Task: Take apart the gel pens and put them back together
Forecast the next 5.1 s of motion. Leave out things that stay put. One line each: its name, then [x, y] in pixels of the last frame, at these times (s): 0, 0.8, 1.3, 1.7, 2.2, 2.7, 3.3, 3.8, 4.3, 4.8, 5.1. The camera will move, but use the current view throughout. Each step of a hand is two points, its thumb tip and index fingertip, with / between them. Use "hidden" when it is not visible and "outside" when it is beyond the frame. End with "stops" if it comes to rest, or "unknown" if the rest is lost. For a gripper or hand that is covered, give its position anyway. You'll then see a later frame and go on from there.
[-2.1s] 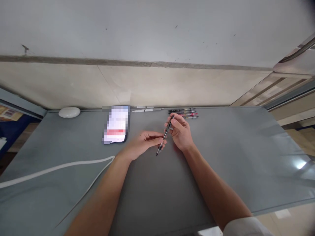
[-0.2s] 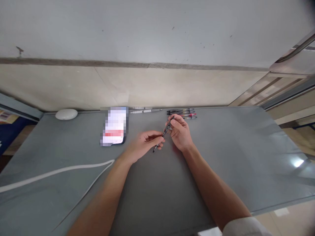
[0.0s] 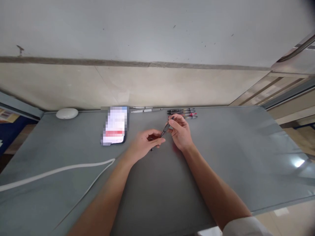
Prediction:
clear gel pen barrel with black clip: [158, 141] [158, 145] [156, 146] [153, 143] [151, 138] [151, 138] [161, 131] [166, 136] [155, 147] [153, 131] [152, 132]
dark gray pen grip and tip section: [167, 125] [168, 126] [167, 123] [172, 107] [159, 116] [161, 116] stops
black gel ink refill: hidden hidden hidden [159, 128] [151, 122] [152, 123] [167, 124] [173, 129] [179, 121] [173, 133] [172, 133]
left hand: [165, 139]/[164, 139] [164, 140]/[165, 143] [160, 139]/[165, 134] [157, 137]/[161, 133] [152, 131]/[155, 128] [153, 132]/[154, 127] [164, 133]/[164, 128] [171, 139]/[170, 134] [162, 139]/[163, 136] [152, 127]/[151, 119] [151, 129]/[150, 121]
right hand: [170, 121]/[174, 119] [170, 123]/[170, 119] [172, 116]/[173, 113] [177, 100]/[179, 99] [164, 118]/[157, 119] [163, 124]/[159, 123] [176, 123]/[177, 119] [177, 129]/[179, 124] [189, 111]/[190, 109] [178, 123]/[177, 121] [176, 126]/[174, 123]

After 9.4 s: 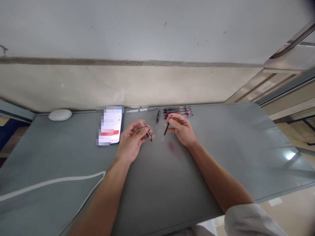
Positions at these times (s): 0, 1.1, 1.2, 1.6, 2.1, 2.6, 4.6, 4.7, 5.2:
clear gel pen barrel with black clip: [148, 134] [144, 132] [144, 132] [144, 129] [146, 130] [148, 127] [142, 129] [141, 129] [145, 134]
dark gray pen grip and tip section: [158, 116] [158, 116] [158, 116] [158, 116] [158, 116] [158, 116] [154, 120] [153, 120] [165, 123]
black gel ink refill: [167, 128] [162, 130] [162, 129] [162, 127] [163, 124] [168, 114] [142, 115] [140, 115] [144, 117]
left hand: [148, 130]/[144, 123] [144, 126]/[140, 120] [143, 126]/[139, 120] [144, 126]/[142, 118] [149, 123]/[149, 116] [155, 130]/[158, 124] [143, 126]/[147, 124] [142, 126]/[146, 123] [146, 128]/[146, 120]
right hand: [171, 121]/[171, 118] [167, 120]/[167, 116] [167, 120]/[166, 116] [167, 120]/[165, 115] [169, 115]/[168, 112] [180, 106]/[180, 104] [156, 117]/[155, 120] [156, 119]/[152, 121] [165, 120]/[167, 116]

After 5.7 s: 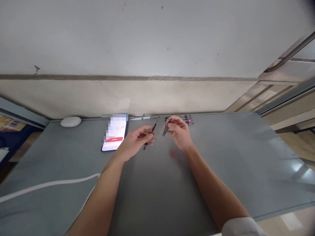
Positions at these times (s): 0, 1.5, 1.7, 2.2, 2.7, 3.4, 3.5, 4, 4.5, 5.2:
clear gel pen barrel with black clip: [148, 140] [153, 134] [154, 135] [156, 144] [157, 138] [158, 144] [159, 139] [158, 142] [159, 136] [160, 138]
left hand: [153, 135]/[155, 130] [159, 135]/[159, 140] [160, 136]/[160, 140] [162, 140]/[163, 149] [163, 139]/[163, 141] [163, 141]/[165, 146] [162, 139]/[164, 140] [162, 139]/[164, 146] [163, 138]/[162, 137] [162, 139]/[165, 139]

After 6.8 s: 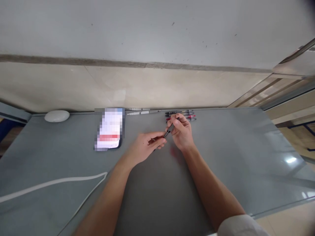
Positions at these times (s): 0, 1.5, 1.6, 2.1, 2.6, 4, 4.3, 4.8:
clear gel pen barrel with black clip: [161, 140] [156, 130] [155, 128] [155, 122] [173, 119] [184, 124] stops
dark gray pen grip and tip section: [171, 128] [158, 112] [144, 106] [136, 115] [154, 123] [168, 126] stops
left hand: [165, 140]/[167, 141] [160, 129]/[159, 125] [155, 123]/[154, 120] [156, 121]/[153, 121] [152, 125]/[153, 125] unknown
right hand: [173, 122]/[177, 120] [175, 119]/[174, 116] [170, 124]/[169, 121] [167, 129]/[165, 125] [188, 115]/[184, 116] [199, 120]/[193, 127] stops

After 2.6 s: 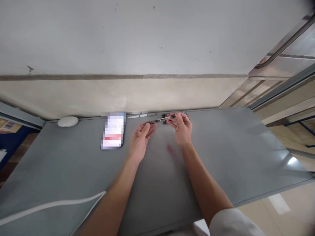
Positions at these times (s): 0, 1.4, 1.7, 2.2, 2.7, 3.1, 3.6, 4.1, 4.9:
clear gel pen barrel with black clip: [166, 119] [177, 124] [177, 124] [177, 124] [177, 124] [176, 124] [175, 124] [175, 124] [167, 127]
dark gray pen grip and tip section: [151, 123] [164, 126] [164, 125] [163, 126] [163, 125] [163, 125] [162, 126] [161, 127] [155, 131]
right hand: [178, 115]/[175, 116] [189, 119]/[184, 125] [188, 120]/[185, 124] [188, 120]/[185, 125] [189, 120]/[185, 125] [187, 120]/[185, 126] [186, 120]/[183, 127] [190, 118]/[182, 125] [177, 123]/[174, 123]

